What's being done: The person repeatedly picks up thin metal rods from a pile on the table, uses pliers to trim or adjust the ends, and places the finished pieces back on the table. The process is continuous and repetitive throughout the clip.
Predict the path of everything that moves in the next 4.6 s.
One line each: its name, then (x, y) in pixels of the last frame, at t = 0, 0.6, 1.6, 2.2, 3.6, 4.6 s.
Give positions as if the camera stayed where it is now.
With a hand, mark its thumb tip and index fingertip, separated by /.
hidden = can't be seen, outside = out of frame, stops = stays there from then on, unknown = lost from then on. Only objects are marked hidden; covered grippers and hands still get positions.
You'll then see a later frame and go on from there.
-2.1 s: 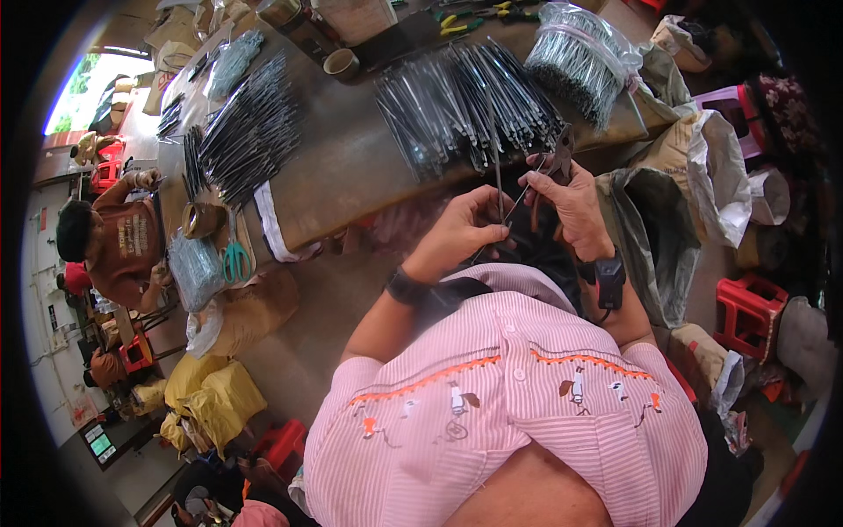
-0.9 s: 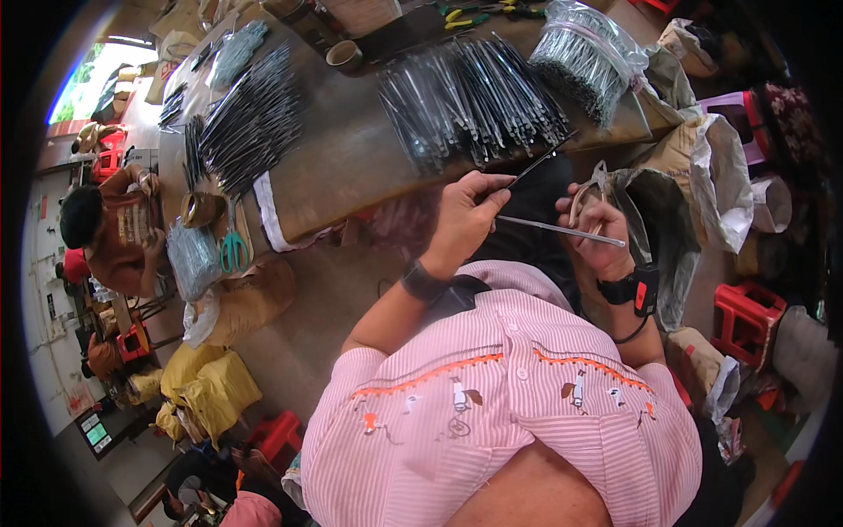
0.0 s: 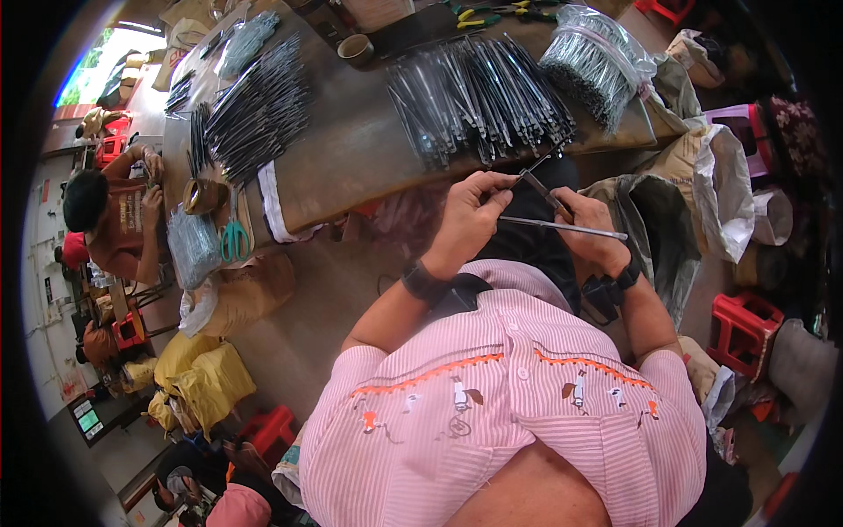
pliers with brown handles: (549, 198) (533, 181) (545, 178) (628, 163) (629, 129) (586, 165)
dark metal rod: (561, 227) (491, 166) (339, 142) stops
thin metal wire: (537, 165) (498, 157) hidden hidden (349, 146) (349, 146)
dark metal rod: hidden hidden hidden (390, 119) (432, 135) (494, 157)
thin metal wire: hidden hidden hidden hidden (629, 122) (547, 175)
left hand: (508, 193)/(517, 178) (473, 192)/(469, 178) (421, 120)/(412, 128) (391, 150)/(397, 139) (434, 187)/(431, 175) (516, 198)/(509, 184)
right hand: (560, 216)/(555, 199) (540, 201)/(535, 188) (545, 208)/(530, 192) (625, 181)/(614, 169) (631, 112)/(627, 113) (550, 172)/(554, 167)

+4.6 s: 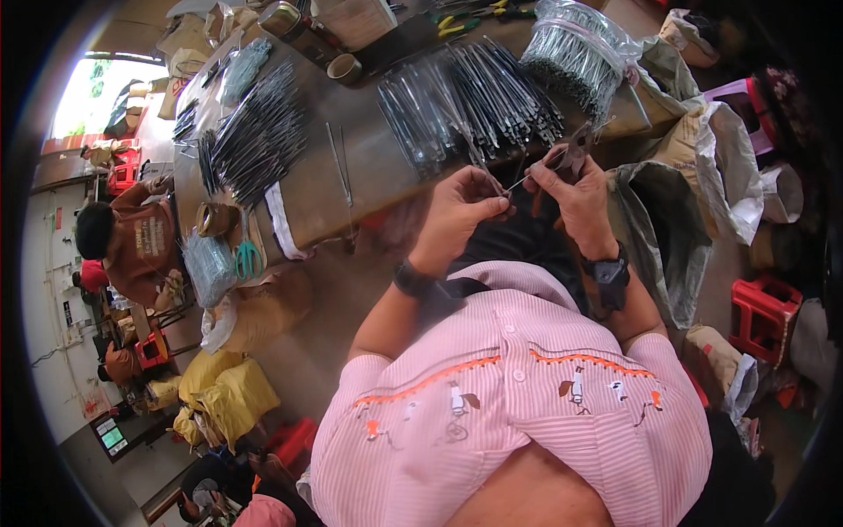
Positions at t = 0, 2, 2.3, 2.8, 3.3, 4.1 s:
pliers with brown handles: (572, 158) (545, 194) (543, 198) (535, 190) (530, 169) (631, 161)
dark metal rod: (479, 161) (555, 221) (556, 215) (510, 155) (335, 159) (339, 160)
thin metal wire: (533, 173) (530, 161) (530, 161) (505, 154) (335, 163) hidden
left hand: (505, 199)/(497, 186) (505, 191)/(509, 180) (506, 191)/(509, 181) (489, 190)/(482, 172) (346, 184)/(342, 187) (403, 166)/(393, 163)
right hand: (536, 169)/(540, 164) (554, 236)/(536, 207) (557, 215)/(548, 200) (542, 208)/(536, 193) (535, 199)/(519, 180) (631, 172)/(616, 161)

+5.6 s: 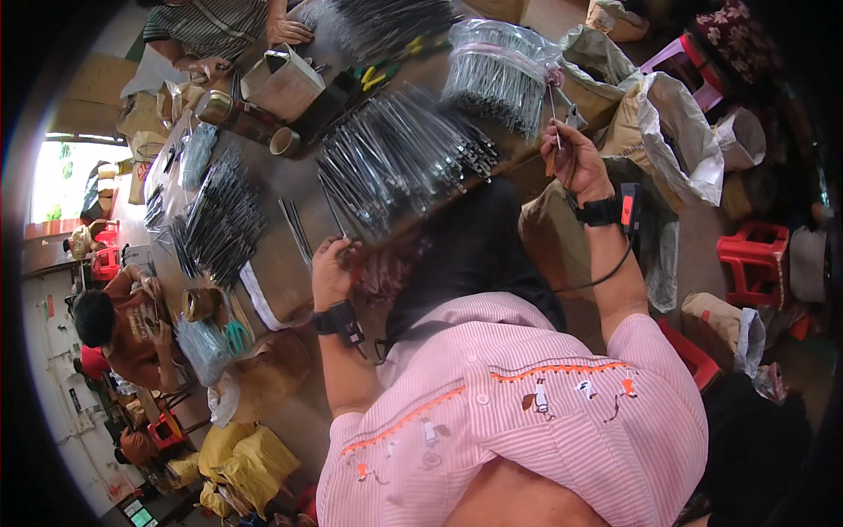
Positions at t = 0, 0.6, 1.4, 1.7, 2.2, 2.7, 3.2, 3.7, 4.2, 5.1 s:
pliers with brown handles: (560, 142) (488, 164) (493, 170) (484, 177) (479, 178) (510, 201) (492, 220) (493, 223) (494, 224) (479, 208)
dark metal rod: (335, 215) (395, 206) (389, 217) (424, 206) (437, 224) (475, 224) (508, 237) (507, 230) (501, 220) (294, 224)
thin metal wire: (553, 116) (457, 195) (442, 211) (460, 217) (459, 209) (459, 193) (466, 196) (467, 197) (467, 197) (292, 233)
left hand: (345, 240)/(342, 238) (405, 252)/(402, 234) (427, 247)/(421, 234) (452, 258)/(450, 240) (432, 221)/(446, 229) (451, 230)/(452, 218) (449, 230)/(453, 214) (450, 230)/(453, 216) (451, 232)/(448, 218) (299, 256)/(296, 252)
right hand: (558, 124)/(550, 123) (466, 180)/(466, 170) (460, 185)/(462, 169) (465, 198)/(459, 184) (457, 201)/(457, 193) (509, 185)/(487, 194) (510, 247)/(488, 220) (508, 242)/(498, 227) (508, 243)/(502, 231) (489, 232)/(476, 227)

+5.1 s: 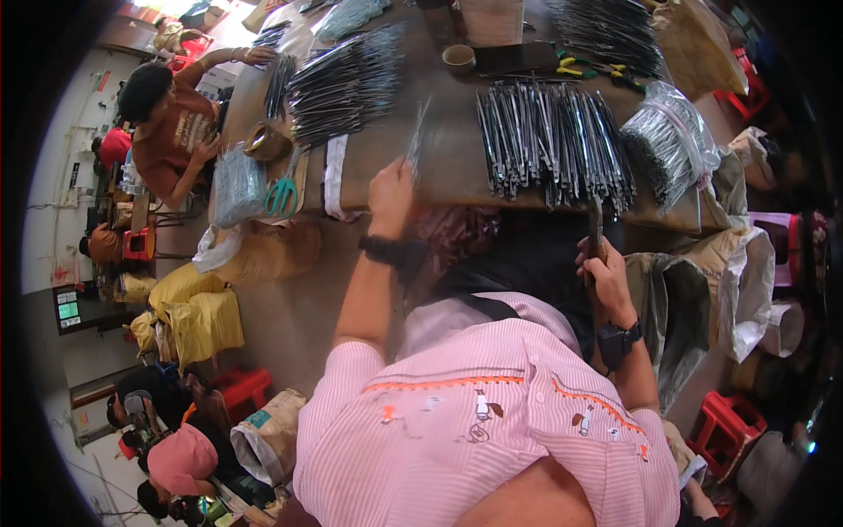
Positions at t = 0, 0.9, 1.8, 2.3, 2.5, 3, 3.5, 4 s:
pliers with brown handles: (594, 235) (597, 240) (601, 247) (680, 249) (688, 217) (684, 238) (670, 227) (673, 227)
dark metal rod: hidden hidden hidden (467, 132) (467, 127) (463, 139) (500, 163) (549, 189)
thin metal wire: hidden hidden hidden hidden hidden (675, 212) (674, 208) (637, 237)
left hand: (409, 162)/(404, 157) (413, 172)/(398, 161) (488, 151)/(474, 156) (466, 161)/(463, 162) (472, 166)/(466, 162) (464, 190)/(458, 177) (491, 204)/(487, 193) (537, 219)/(541, 207)
right hand: (590, 259)/(581, 248) (592, 269)/(581, 257) (597, 270)/(586, 260) (676, 244)/(673, 234) (668, 210)/(672, 212) (672, 225)/(674, 223) (676, 205)/(674, 207) (654, 225)/(654, 217)

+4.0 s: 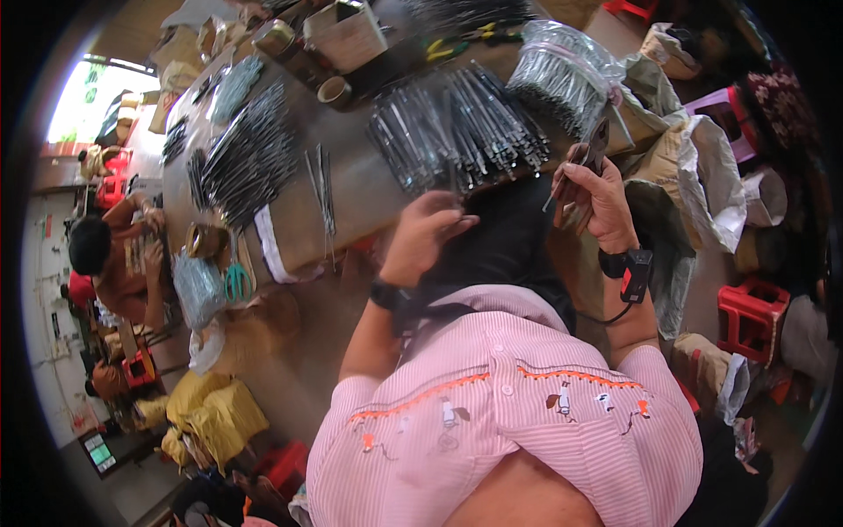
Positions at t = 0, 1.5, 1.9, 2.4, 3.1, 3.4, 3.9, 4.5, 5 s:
pliers with brown handles: (591, 158) (539, 173) (535, 179) (549, 208) (527, 220) (524, 219) (511, 213) (522, 205) (571, 192)
dark metal rod: (454, 178) (485, 181) (484, 238) (540, 237) (541, 240) (539, 236) (404, 185) (320, 180) hidden
thin metal wire: (558, 184) (506, 208) (511, 196) (512, 190) (509, 192) (506, 194) (399, 186) hidden hidden
left hand: (454, 212)/(455, 198) (497, 239)/(499, 224) (494, 216)/(491, 216) (492, 221)/(498, 208) (486, 221)/(493, 209) (485, 223)/(486, 209) (394, 206)/(392, 196) (366, 190)/(349, 189) (380, 187)/(383, 186)
right hand: (570, 165)/(569, 157) (513, 187)/(512, 179) (512, 191)/(510, 187) (548, 243)/(528, 220) (538, 239)/(532, 227) (535, 241)/(531, 229) (519, 236)/(512, 220) (524, 234)/(510, 222) (566, 218)/(557, 211)

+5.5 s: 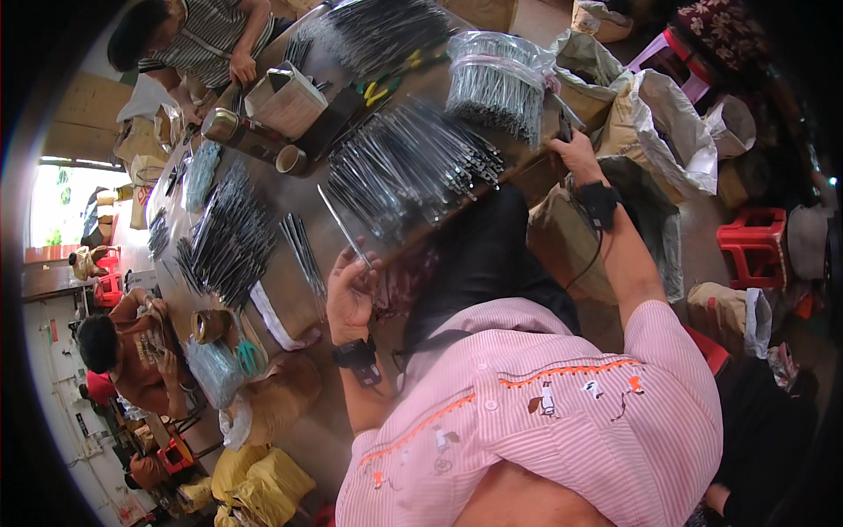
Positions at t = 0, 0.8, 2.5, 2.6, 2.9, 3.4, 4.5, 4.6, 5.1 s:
pliers with brown handles: (564, 132) (559, 133) (493, 178) (491, 180) (479, 195) (475, 206) (501, 241) stops
dark metal rod: (344, 228) (358, 229) (413, 239) (417, 238) (427, 216) (432, 263) (517, 259) stops
thin metal wire: hidden (554, 120) (454, 229) (454, 230) (462, 236) (462, 239) (479, 220) stops
left hand: (360, 262)/(358, 239) (375, 271)/(372, 247) (445, 266)/(438, 252) (447, 268)/(441, 252) (463, 277)/(461, 254) (455, 251)/(453, 254) (463, 255)/(465, 241) stops
right hand: (552, 143)/(552, 141) (554, 114)/(548, 116) (463, 199)/(461, 188) (466, 195)/(463, 185) (462, 218)/(459, 207) (458, 230)/(458, 219) (521, 267)/(497, 243) (520, 264)/(496, 239) (519, 259)/(510, 249)

